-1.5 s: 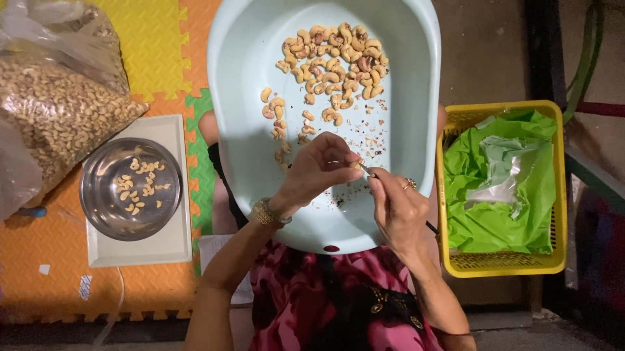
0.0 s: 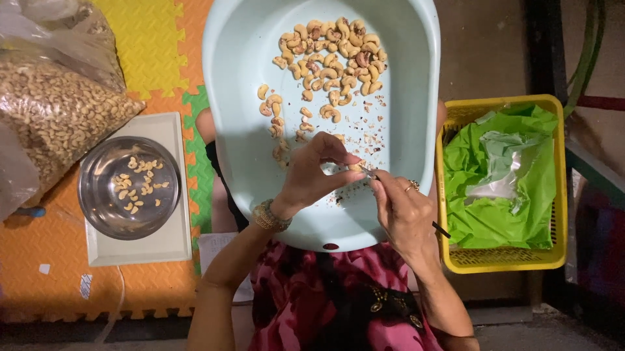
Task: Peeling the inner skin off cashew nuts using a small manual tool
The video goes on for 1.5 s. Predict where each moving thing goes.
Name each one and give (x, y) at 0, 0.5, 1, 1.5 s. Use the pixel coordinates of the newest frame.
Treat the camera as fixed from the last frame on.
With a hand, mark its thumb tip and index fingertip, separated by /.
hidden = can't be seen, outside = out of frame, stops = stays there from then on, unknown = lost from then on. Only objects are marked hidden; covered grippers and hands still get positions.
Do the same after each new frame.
small black-handled peeling knife: (405, 202) (412, 193) (414, 190) (395, 199)
left hand: (360, 176)/(344, 156) (365, 182)/(351, 161) (350, 168)/(346, 141) (354, 174)/(343, 156)
right hand: (374, 181)/(371, 176) (387, 167)/(382, 163) (400, 171)/(389, 166) (373, 180)/(366, 175)

